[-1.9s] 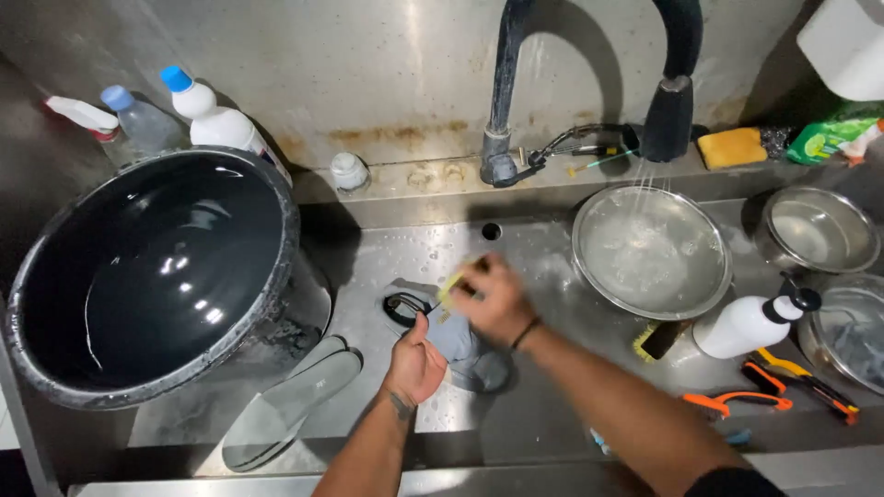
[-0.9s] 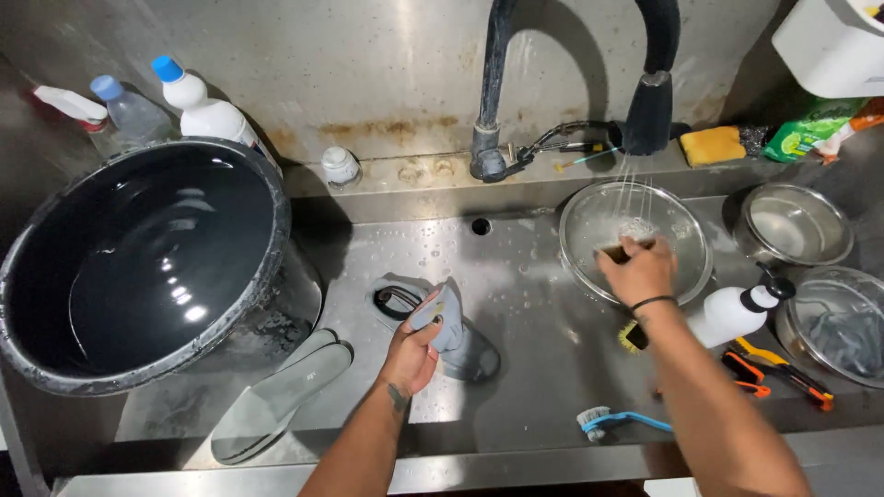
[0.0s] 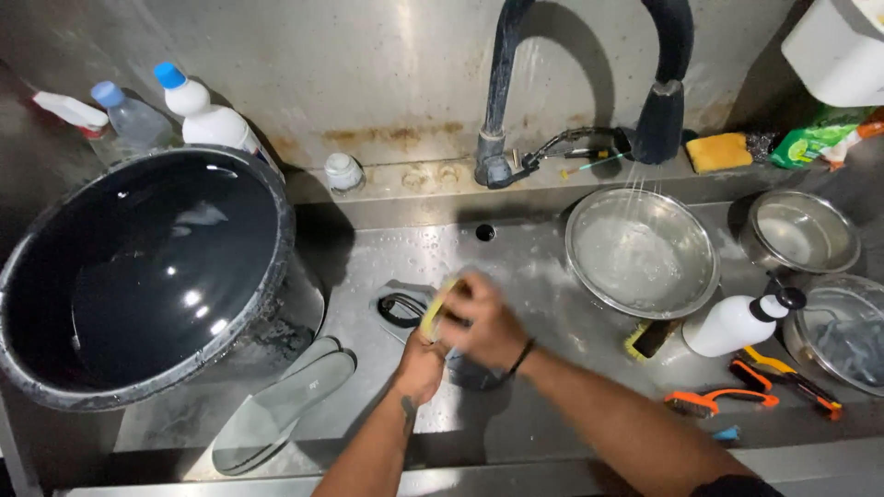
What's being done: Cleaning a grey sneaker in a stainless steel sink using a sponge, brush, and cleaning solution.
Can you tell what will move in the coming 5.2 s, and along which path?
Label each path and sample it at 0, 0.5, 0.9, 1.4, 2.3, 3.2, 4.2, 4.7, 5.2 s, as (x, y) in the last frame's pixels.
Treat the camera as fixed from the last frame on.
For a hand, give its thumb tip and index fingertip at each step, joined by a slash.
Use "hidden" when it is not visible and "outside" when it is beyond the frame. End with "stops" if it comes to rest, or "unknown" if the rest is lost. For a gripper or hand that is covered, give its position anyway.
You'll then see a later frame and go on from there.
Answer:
grey sneaker: (434, 334) (447, 330) (447, 329) (444, 328) (450, 341) (429, 354) (441, 331) stops
wooden brush with yellow bristles: (442, 309) (637, 258) (513, 288) (481, 321) (532, 295) (499, 321) (555, 335) stops
left hand: (458, 330)/(448, 292) (436, 320)/(441, 304) (429, 313)/(434, 299) (430, 318)/(434, 304) (442, 352)/(451, 319) (451, 373)/(428, 329) (462, 352)/(444, 326) unknown
right hand: (444, 311)/(448, 294) (607, 264)/(634, 243) (490, 308)/(496, 291) (476, 338)/(475, 308) (498, 309)/(507, 293) (489, 327)/(499, 316) (631, 422)/(636, 398) outside outside

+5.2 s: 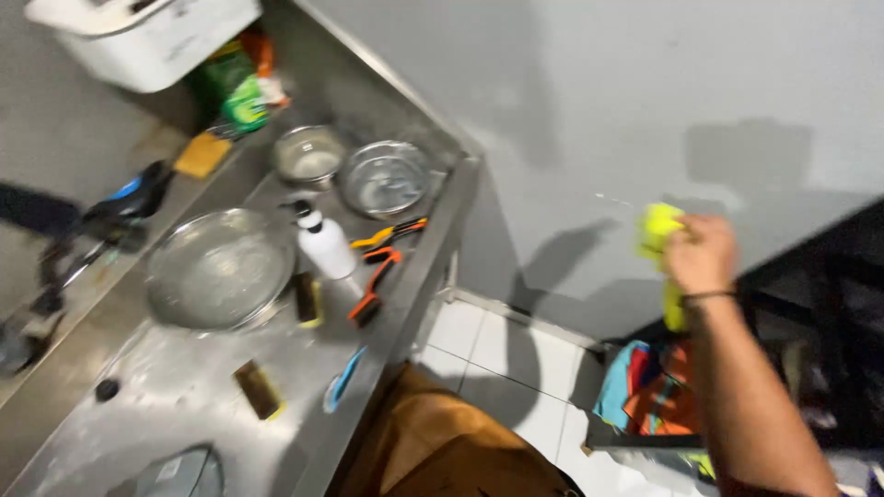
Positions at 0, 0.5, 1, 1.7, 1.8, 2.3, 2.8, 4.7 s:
neon yellow cloth: (664, 248) (406, 265) outside hidden hidden outside outside (812, 343)
right hand: (682, 235)/(678, 224) (423, 269)/(411, 253) outside outside unknown

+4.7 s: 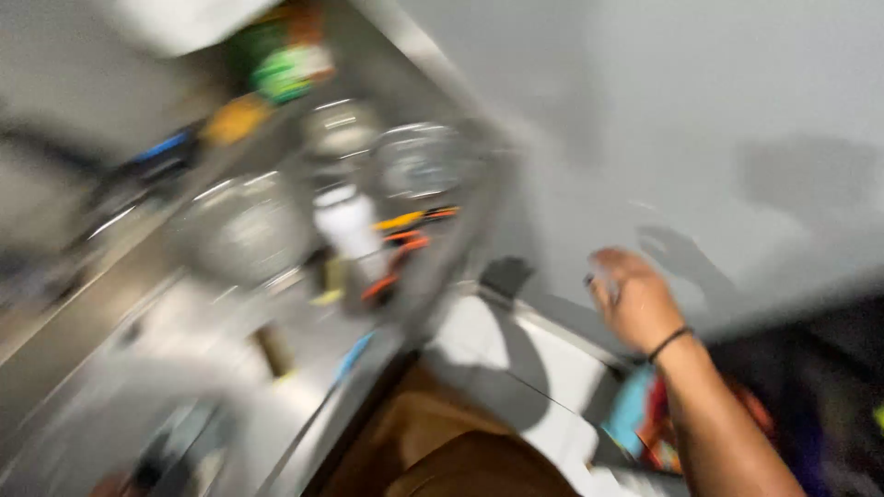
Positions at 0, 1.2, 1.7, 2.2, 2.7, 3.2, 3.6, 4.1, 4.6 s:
grey sneaker: hidden (136, 488) outside outside (142, 481) (156, 472) (159, 479) (155, 464) (189, 464)
wooden brush with yellow bristles: (272, 351) (256, 247) (161, 382) (168, 389) (210, 395) (215, 280) (138, 444) (164, 386) (222, 315)
right hand: (603, 284)/(602, 265) (240, 266)/(243, 240) (150, 408)/(147, 396) (147, 423)/(147, 403) (194, 423)/(196, 398) (203, 312)/(210, 286) (133, 431)/(122, 429) (170, 406)/(181, 394) (222, 334)/(212, 303)

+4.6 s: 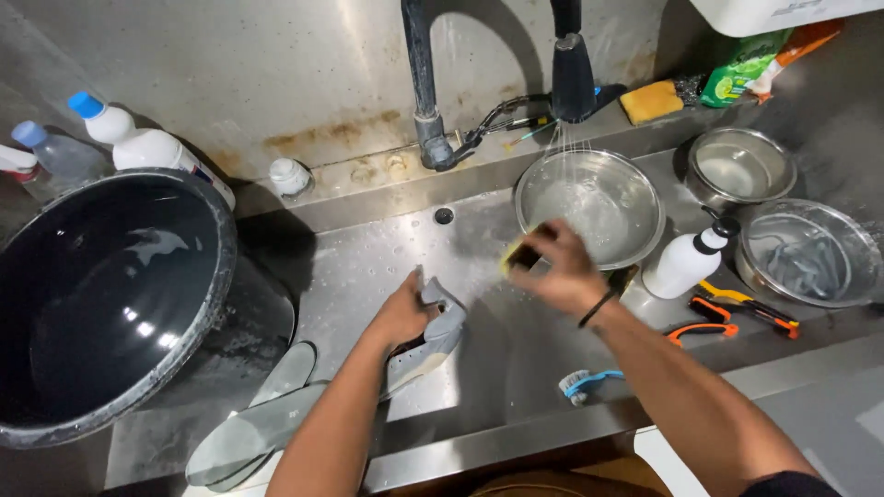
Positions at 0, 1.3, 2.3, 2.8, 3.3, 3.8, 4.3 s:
grey sneaker: (427, 341) (392, 353) (408, 356) (413, 346) (414, 349) (419, 351) (406, 359)
wooden brush with yellow bristles: (524, 255) (412, 310) (403, 333) (423, 289) (438, 302) (563, 213) (424, 329)
left hand: (436, 308)/(417, 270) (399, 359)/(377, 326) (421, 359)/(403, 364) (421, 350)/(404, 364) (420, 357)/(406, 356) (408, 340)/(411, 362) (395, 339)/(403, 359)
right hand: (519, 273)/(527, 243) (407, 326)/(408, 305) (408, 330)/(402, 309) (419, 317)/(416, 291) (425, 323)/(422, 302) (542, 230)/(557, 209) (418, 339)/(421, 321)

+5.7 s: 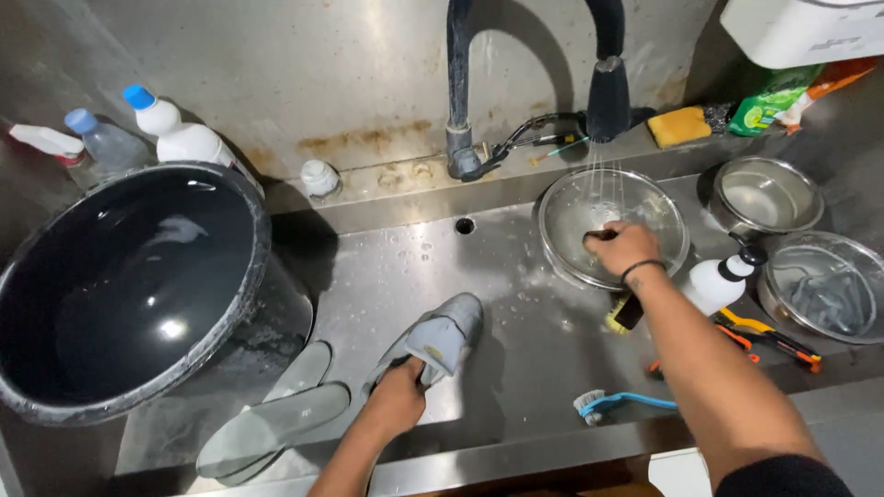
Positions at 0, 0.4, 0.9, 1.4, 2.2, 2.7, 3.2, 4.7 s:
grey sneaker: (430, 347) (436, 359) (431, 352) (430, 328) (403, 324) (408, 310) (428, 264) (444, 261)
wooden brush with yellow bristles: (599, 239) (507, 280) (471, 283) (483, 295) (454, 336) (569, 243) (463, 272) (603, 232)
left hand: (410, 393)/(430, 368) (437, 410)/(443, 380) (449, 429)/(450, 395) (396, 371)/(408, 354) (458, 411)/(399, 362) (421, 346)/(402, 307) (455, 309)/(444, 266) (469, 271)/(461, 239)
right hand: (580, 239)/(598, 226) (476, 299)/(485, 276) (460, 310)/(465, 295) (479, 291)/(489, 291) (457, 321)/(454, 331) (555, 261)/(565, 238) (475, 278)/(463, 262) (590, 229)/(600, 219)

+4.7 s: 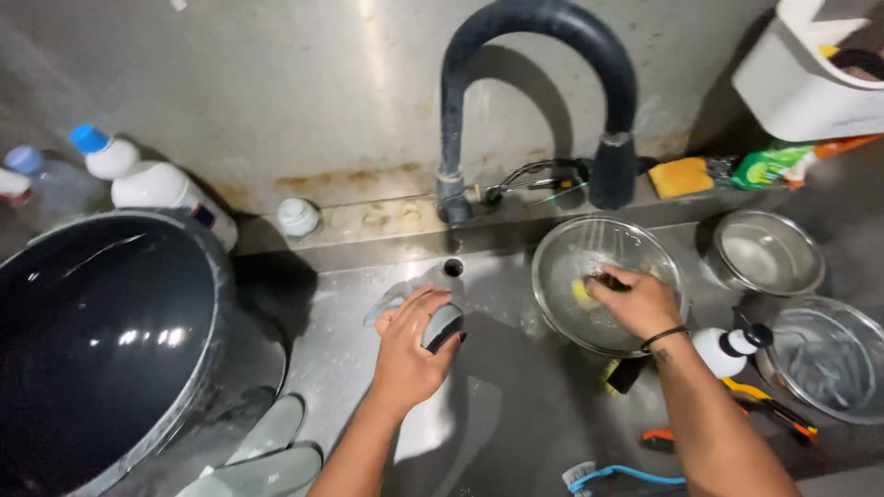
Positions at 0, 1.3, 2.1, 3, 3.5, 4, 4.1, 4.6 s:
grey sneaker: (432, 320) (437, 340) (425, 333) (454, 339) (422, 333) (441, 347) (430, 338) (421, 362)
wooden brush with yellow bristles: (601, 284) (548, 399) (494, 331) (500, 302) (486, 333) (506, 319) (486, 335) (540, 303)
left hand: (459, 332)/(451, 297) (450, 359)/(442, 324) (459, 364)/(459, 324) (487, 356)/(479, 326) (475, 367)/(481, 316) (467, 374)/(466, 324) (460, 377)/(462, 324) (451, 391)/(438, 346)
right hand: (588, 282)/(598, 268) (538, 416)/(550, 367) (489, 348)/(490, 319) (489, 316)/(493, 276) (486, 346)/(490, 315) (505, 322)/(503, 294) (490, 349)/(487, 323) (530, 313)/(535, 290)

